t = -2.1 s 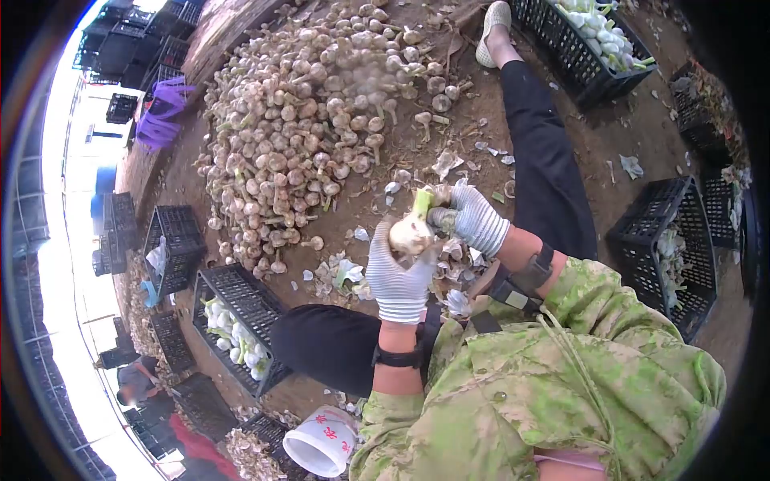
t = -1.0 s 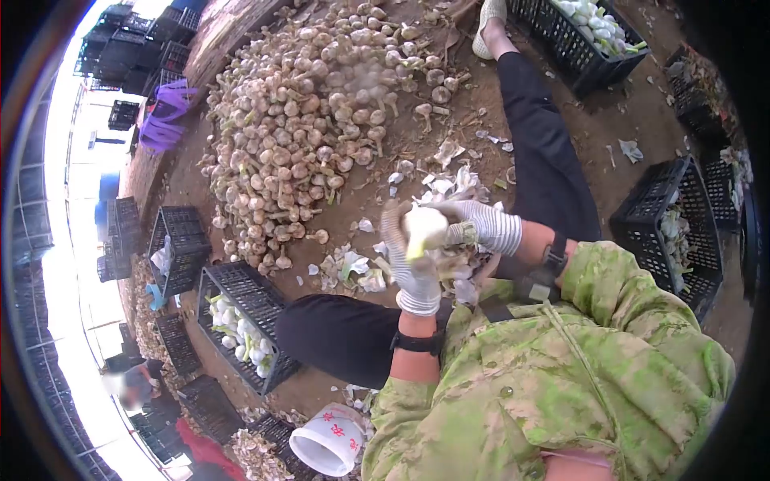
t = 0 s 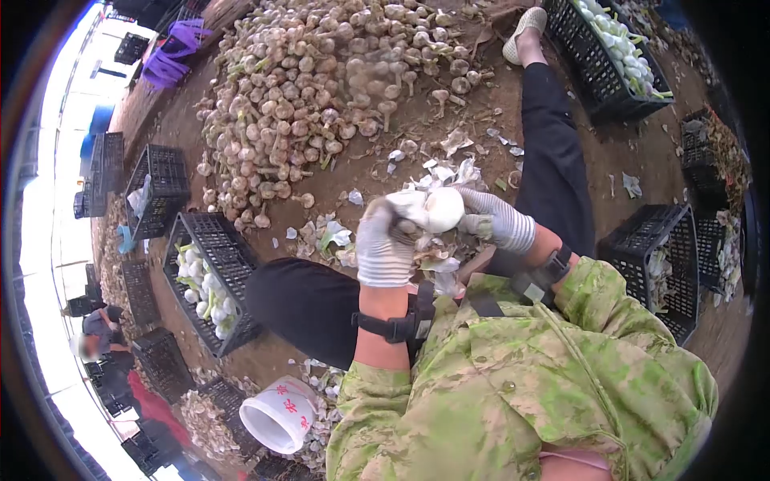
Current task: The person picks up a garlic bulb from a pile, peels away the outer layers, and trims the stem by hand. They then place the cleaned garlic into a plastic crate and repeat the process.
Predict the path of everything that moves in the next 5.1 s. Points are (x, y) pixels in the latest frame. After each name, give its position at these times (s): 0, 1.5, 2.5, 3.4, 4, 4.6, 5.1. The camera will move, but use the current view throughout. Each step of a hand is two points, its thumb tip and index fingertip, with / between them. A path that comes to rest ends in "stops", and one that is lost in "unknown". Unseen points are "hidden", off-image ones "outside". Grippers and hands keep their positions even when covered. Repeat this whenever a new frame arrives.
garlic bulb: (443, 209) (470, 191) (461, 212) hidden hidden hidden hidden
garlic bulb: hidden hidden hidden hidden (347, 88) (410, 127) (442, 182)
left hand: (388, 200)/(396, 201) (406, 192)/(398, 187) (443, 219)/(430, 203) (238, 204)/(249, 195) (360, 89)/(338, 84) (415, 122)/(400, 117) (458, 195)/(434, 162)
right hand: (454, 230)/(438, 193) (500, 204)/(449, 213) (484, 225)/(447, 242) (418, 203)/(402, 211) (446, 141)/(436, 150) (429, 137)/(431, 128) (451, 168)/(447, 169)

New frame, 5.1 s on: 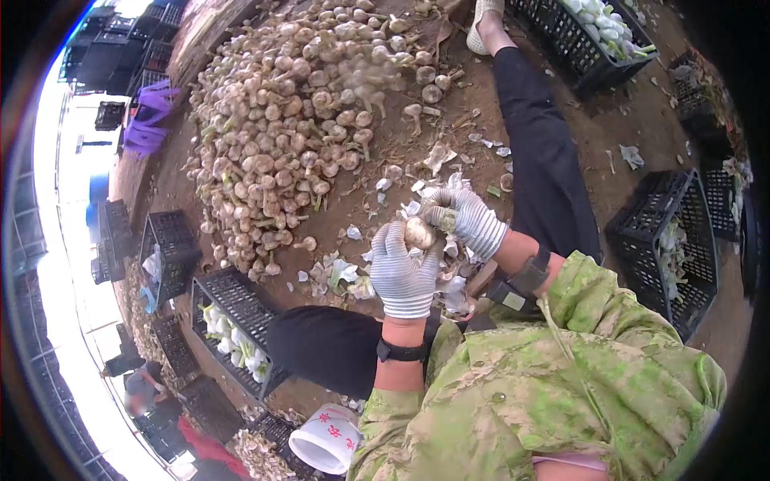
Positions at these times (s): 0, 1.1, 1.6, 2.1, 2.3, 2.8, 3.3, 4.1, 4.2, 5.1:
garlic bulb: (417, 233) (386, 252) (431, 234) (436, 249) (441, 241) (460, 235) (484, 195) hidden hidden hidden
garlic bulb: hidden hidden hidden hidden hidden hidden hidden (362, 127) (367, 130) (425, 244)
left hand: (436, 243)/(402, 221) (382, 242)/(374, 234) (423, 256)/(405, 239) (404, 245)/(405, 243) (401, 240)/(403, 236) (365, 229)/(377, 223) (407, 228)/(414, 228) (377, 138)/(361, 127) (377, 139)/(365, 127) (440, 253)/(406, 231)
right hand: (426, 214)/(423, 213) (417, 226)/(416, 225) (434, 239)/(425, 219) (444, 268)/(430, 241) (449, 255)/(434, 231) (474, 248)/(450, 237) (502, 199)/(491, 203) (423, 203)/(412, 196) (424, 206)/(413, 195) (432, 220)/(429, 217)

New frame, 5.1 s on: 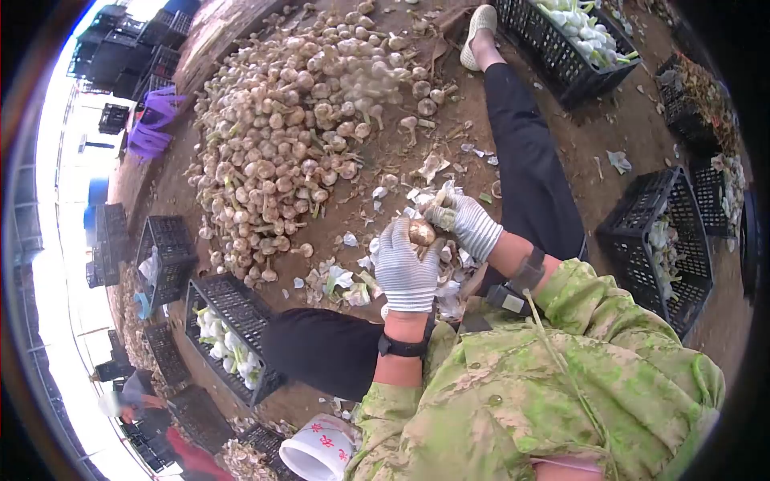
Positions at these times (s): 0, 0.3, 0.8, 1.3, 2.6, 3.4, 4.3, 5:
garlic bulb: (420, 232) (407, 249) (414, 245) (443, 217) (439, 212) (465, 178) hidden hidden
garlic bulb: hidden hidden hidden hidden hidden hidden (337, 162) (406, 199)
left hand: (434, 241)/(403, 218) (416, 250)/(399, 235) (387, 237)/(400, 227) (427, 239)/(408, 219) (432, 220)/(415, 214) (419, 240)/(419, 238) (348, 161)/(331, 160) (413, 194)/(408, 193)
right hand: (427, 210)/(424, 209) (425, 237)/(421, 228) (432, 236)/(425, 225) (441, 228)/(431, 216) (452, 228)/(439, 224) (477, 190)/(463, 193) (429, 189)/(419, 190) (422, 197)/(422, 188)

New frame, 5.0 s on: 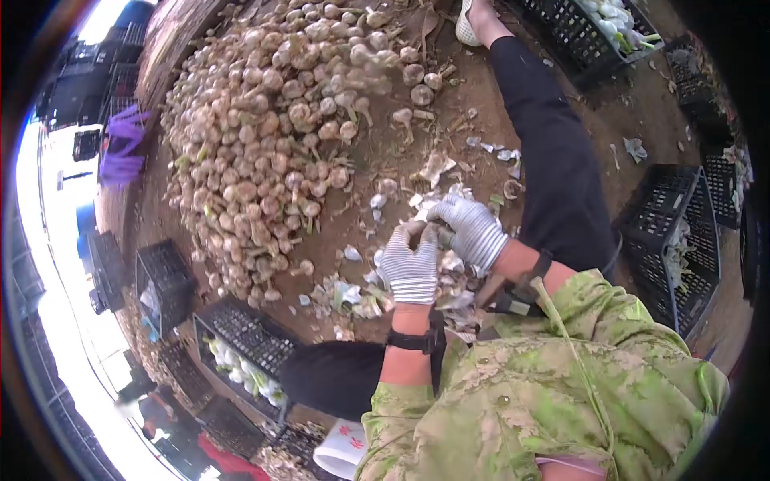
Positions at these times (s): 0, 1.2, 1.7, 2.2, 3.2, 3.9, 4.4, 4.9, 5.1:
garlic bulb: (416, 233) (424, 325) (424, 322) (437, 332) (480, 314) (484, 315) (503, 280) (512, 288) (510, 280)
left hand: (424, 228)/(418, 226) (437, 328)/(414, 309) (444, 324)/(415, 302) (454, 358)/(418, 314) (422, 298)/(419, 296) (407, 333)/(402, 334) (459, 330)/(432, 314) (441, 289)/(436, 281) (479, 318)/(466, 305)
right hand: (436, 229)/(434, 218) (443, 320)/(432, 307) (451, 312)/(439, 304) (464, 343)/(438, 304) (491, 331)/(468, 295) (528, 307)/(466, 288) (521, 232)/(483, 271) (523, 237)/(488, 283) (524, 233)/(490, 274)

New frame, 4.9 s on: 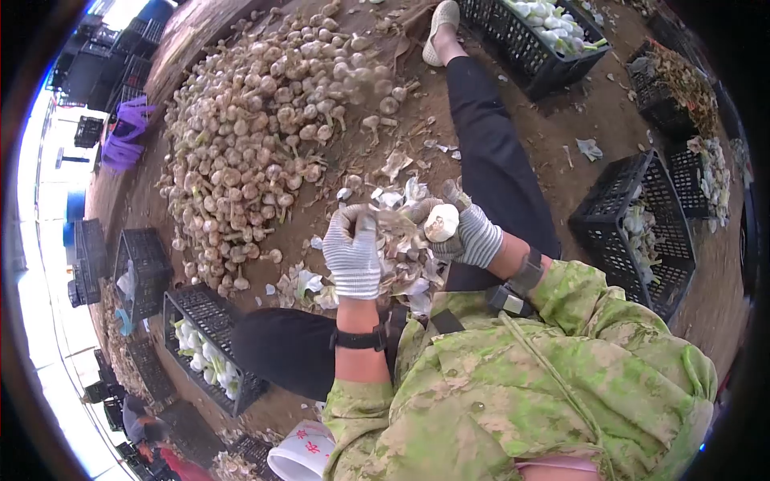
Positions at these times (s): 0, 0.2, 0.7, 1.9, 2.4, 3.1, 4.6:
garlic bulb: hidden hidden hidden hidden (299, 152) (365, 182) (355, 262)
left hand: (373, 213)/(369, 207) (408, 240)/(394, 225) (382, 226)/(377, 226) (396, 237)/(394, 234) (308, 149)/(293, 147) (367, 185)/(355, 172) (337, 260)/(344, 241)
right hand: (447, 176)/(417, 216) (449, 176)/(421, 212) (442, 184)/(412, 224) (485, 78)/(464, 81) (381, 195)/(373, 194) (377, 178)/(378, 173) (396, 214)/(393, 214)

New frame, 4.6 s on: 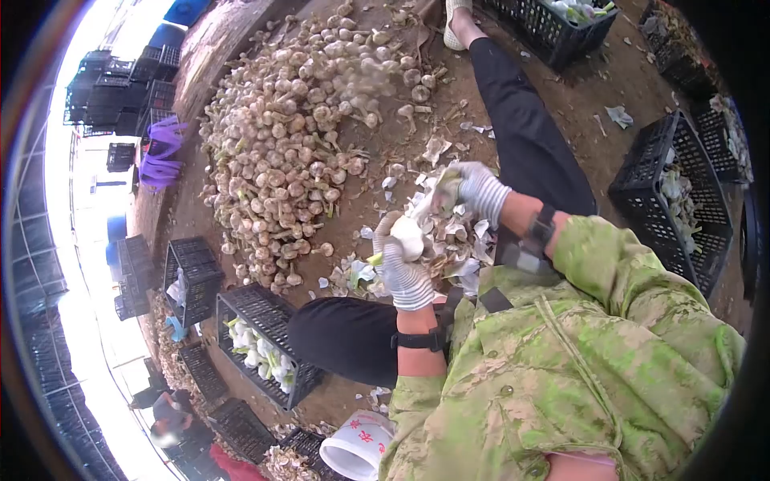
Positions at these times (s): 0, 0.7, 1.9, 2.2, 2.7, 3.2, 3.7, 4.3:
garlic bulb: (405, 238) (442, 207) (474, 204) (475, 185) outside hidden hidden hidden
garlic bulb: hidden hidden hidden hidden hidden hidden (332, 107) (418, 186)
left hand: (388, 237)/(394, 220) (429, 217)/(426, 210) (466, 223)/(451, 209) (451, 196)/(455, 195) (425, 214)/(425, 210) (340, 154)/(331, 158) (338, 114)/(331, 104) (434, 193)/(406, 171)
right hand: (441, 192)/(438, 192) (446, 217)/(433, 202) (474, 160)/(448, 185) (478, 148)/(462, 168) outside (424, 177)/(415, 175) (419, 157)/(416, 155) (424, 171)/(421, 173)

